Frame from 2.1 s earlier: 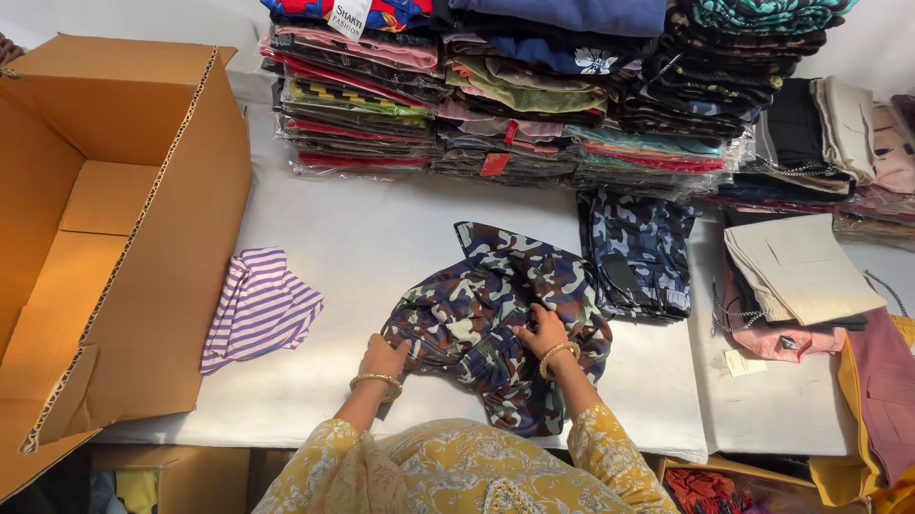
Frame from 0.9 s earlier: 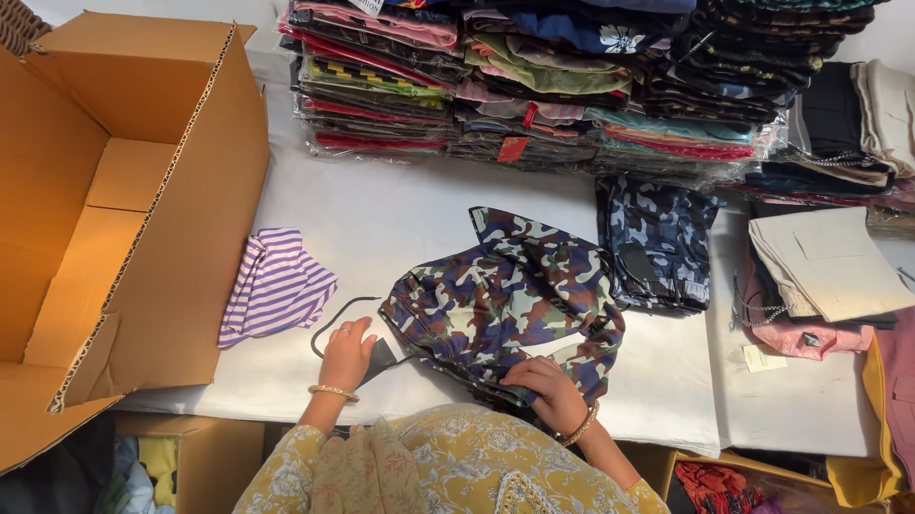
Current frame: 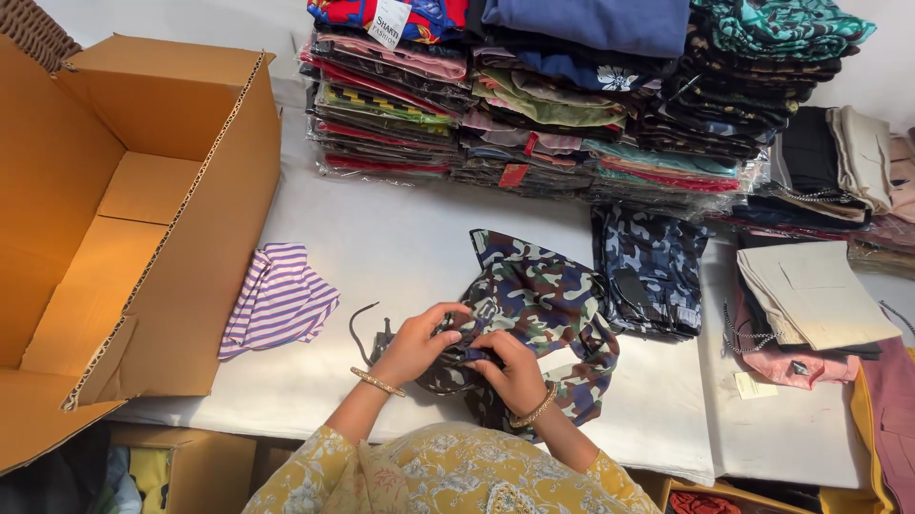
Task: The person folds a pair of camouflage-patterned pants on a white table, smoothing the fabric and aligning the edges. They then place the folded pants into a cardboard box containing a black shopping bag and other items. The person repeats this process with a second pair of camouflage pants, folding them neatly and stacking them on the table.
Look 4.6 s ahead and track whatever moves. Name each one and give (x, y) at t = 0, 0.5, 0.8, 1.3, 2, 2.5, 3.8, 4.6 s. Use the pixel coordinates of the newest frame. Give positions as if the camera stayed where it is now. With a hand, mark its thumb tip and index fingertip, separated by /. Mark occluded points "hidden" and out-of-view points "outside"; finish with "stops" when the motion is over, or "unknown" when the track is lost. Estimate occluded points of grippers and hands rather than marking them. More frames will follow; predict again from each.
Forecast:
green and navy camouflage pants: (522, 326) (519, 328) (392, 316) (355, 351) (310, 355) (556, 370) (467, 299) (455, 296)
left hand: (457, 337)/(461, 302) (400, 331)/(393, 315) (204, 323)/(187, 303) (125, 403)/(130, 400) outside (232, 257)/(228, 248) (275, 300)/(253, 285) (357, 335)/(345, 303)
right hand: (472, 365)/(477, 347) (464, 378)/(460, 346) (520, 411)/(509, 399) (559, 324)/(555, 314) (619, 299)/(624, 289) outside (748, 334)/(742, 322) (658, 362)/(648, 365)

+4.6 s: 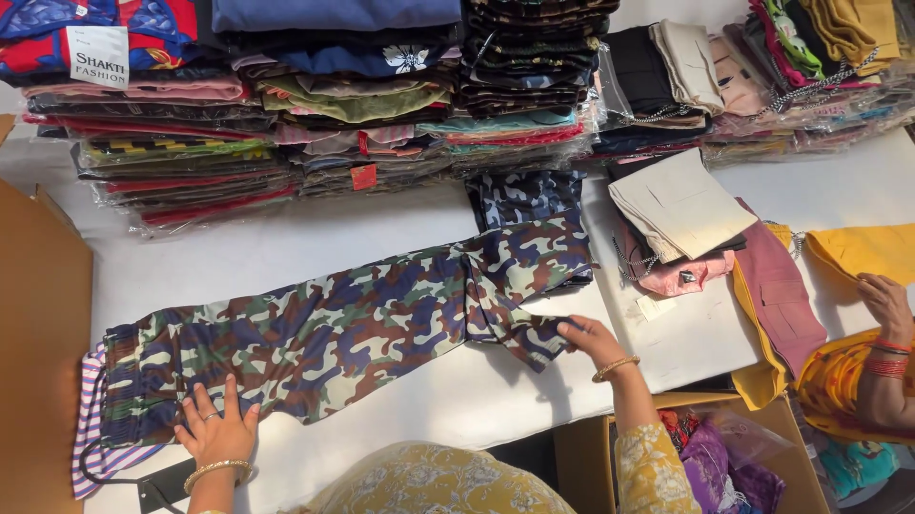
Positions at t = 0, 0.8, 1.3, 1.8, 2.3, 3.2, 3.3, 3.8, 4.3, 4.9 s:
green and navy camouflage pants: (347, 328) (350, 331) (361, 333) (349, 332) (277, 353) (358, 344) (357, 344) (289, 359) (298, 358) (299, 360)
left hand: (257, 403)/(231, 374) (258, 404)/(230, 374) (254, 412)/(224, 375) (254, 406)/(224, 369) (265, 372)/(248, 352) (365, 380)/(357, 346) (338, 375)/(333, 345) (209, 367)/(217, 356) (231, 387)/(218, 348) (253, 379)/(226, 341)
right hand: (561, 327)/(555, 331) (577, 237)/(591, 236) (622, 225)/(626, 232) (582, 224)/(583, 231) (358, 317)/(355, 309) (506, 327)/(513, 325) (498, 323)/(506, 322) (269, 357)/(263, 346) (417, 355)/(414, 357) (389, 429)/(377, 395)

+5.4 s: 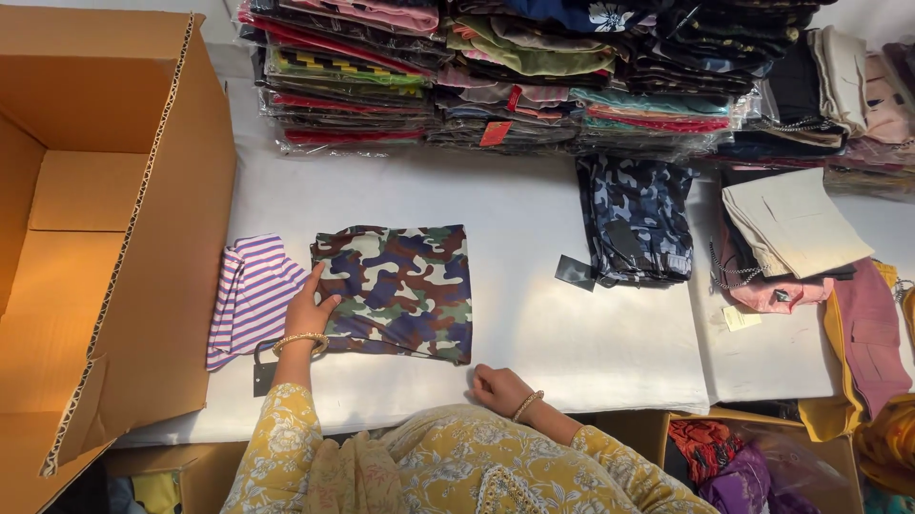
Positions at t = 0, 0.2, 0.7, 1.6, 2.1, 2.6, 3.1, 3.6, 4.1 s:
green and navy camouflage pants: (393, 291) (400, 292) (444, 309) (828, 336) (694, 234) (695, 222) (744, 222) (714, 230) (744, 223)
left hand: (341, 299)/(321, 261) (340, 298)/(323, 261) (357, 306)/(327, 258) (461, 342)/(464, 318) (431, 347)/(432, 330) (438, 351)/(438, 332) (453, 351)/(453, 334) (429, 353)/(429, 337) (416, 361)/(415, 344)
right hand: (474, 379)/(486, 375) (492, 357)/(494, 358) (472, 312)/(483, 287) (744, 254)/(732, 244) (646, 258)/(650, 259) (638, 265)/(642, 275) (646, 242)/(631, 247) (641, 283)/(623, 294) (630, 198)/(659, 178)

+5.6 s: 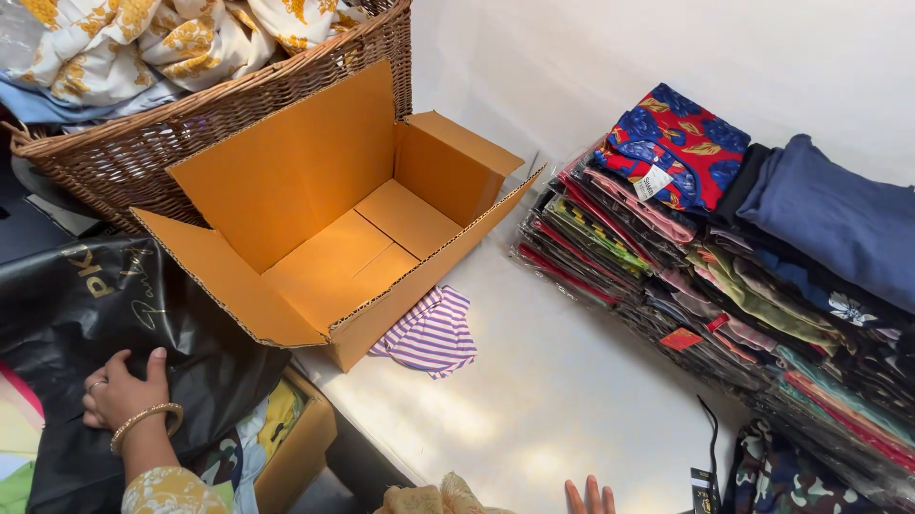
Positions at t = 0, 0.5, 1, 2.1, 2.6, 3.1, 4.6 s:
brown camouflage pants: hidden outside outside (140, 395) (178, 359) (355, 421) (736, 501)
black shopping bag with clothes: (129, 350) (74, 352) (151, 206) (350, 200) (350, 200) (350, 200) (354, 183)
left hand: (161, 357)/(130, 369) (75, 327)/(74, 317) (118, 114)/(108, 75) (152, 414)/(140, 409) (271, 430)/(268, 413) outside (490, 187)/(511, 176)

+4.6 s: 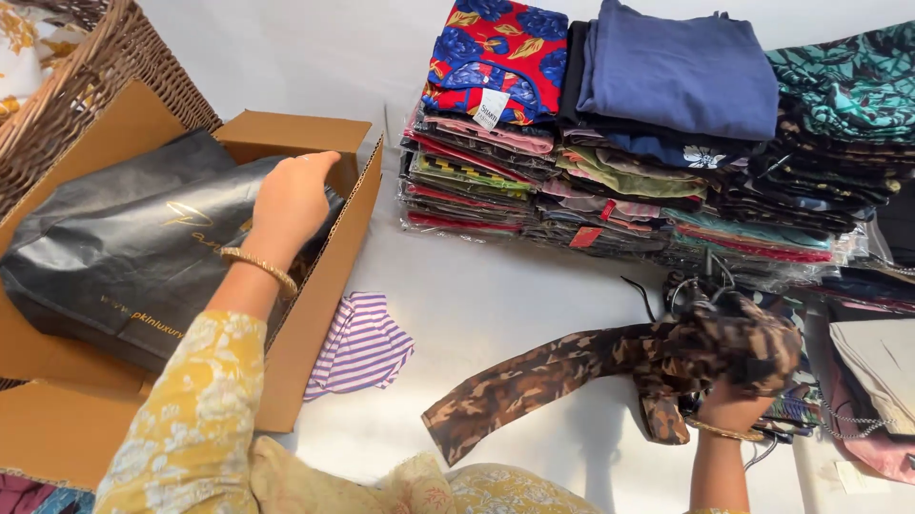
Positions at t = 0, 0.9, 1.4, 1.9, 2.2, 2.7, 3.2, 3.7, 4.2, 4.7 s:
brown camouflage pants: (672, 357) (560, 385) (561, 380) (562, 381) (566, 381) (563, 377) (571, 382) (573, 387) (567, 379) (564, 375)
black shopping bag with clothes: (157, 250) (179, 299) (174, 295) (168, 294) (165, 304) (198, 283) (231, 263) (182, 301) (160, 306) (107, 316)
left hand: (319, 184)/(338, 163) (214, 380)/(184, 382) (159, 304)/(156, 305) (54, 289)/(23, 255) (26, 391)/outside (106, 320)/(84, 263) (298, 291)/(326, 279) (102, 307)/(98, 285) outside outside
right hand: (713, 349)/(727, 335) (527, 461)/(523, 436) (528, 458)/(523, 434) (534, 459)/(528, 435) (533, 459)/(526, 434) (538, 457)/(528, 435) stops

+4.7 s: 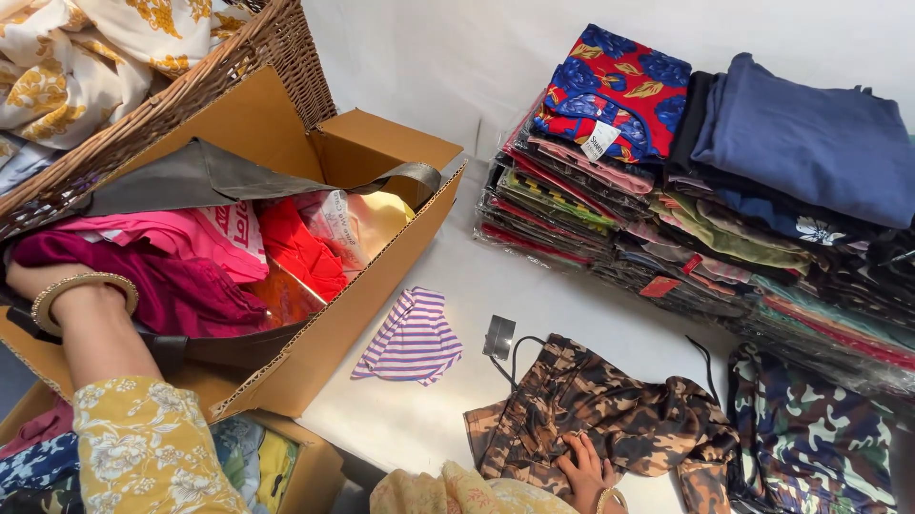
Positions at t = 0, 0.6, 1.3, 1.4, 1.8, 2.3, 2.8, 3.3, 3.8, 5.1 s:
brown camouflage pants: (603, 418) (599, 419) (594, 420) (591, 412) (607, 414) (561, 390) (712, 342) (520, 423) (537, 406) (662, 476)
black shopping bag with clothes: (207, 257) (319, 234) stops
large open cardboard box: (229, 264) (229, 264) (261, 263) (256, 253) (298, 265) stops
left hand: (11, 246)/(37, 223) (342, 305)/(342, 243) (374, 333)/(373, 312) (335, 306)/(329, 285) (524, 478)/(540, 408) (462, 315)/(460, 308) (485, 263)/(481, 244) (407, 417)/(407, 391) (415, 434)/(398, 412) (488, 459)/(496, 449)
right hand: (568, 491)/(559, 472) (562, 494)/(556, 467) (560, 488)/(553, 461) (557, 490)/(552, 461) (557, 455)/(554, 425) (860, 484)/(858, 472) outside outside/(688, 493) (779, 479)/(775, 459) (784, 497)/(774, 472)

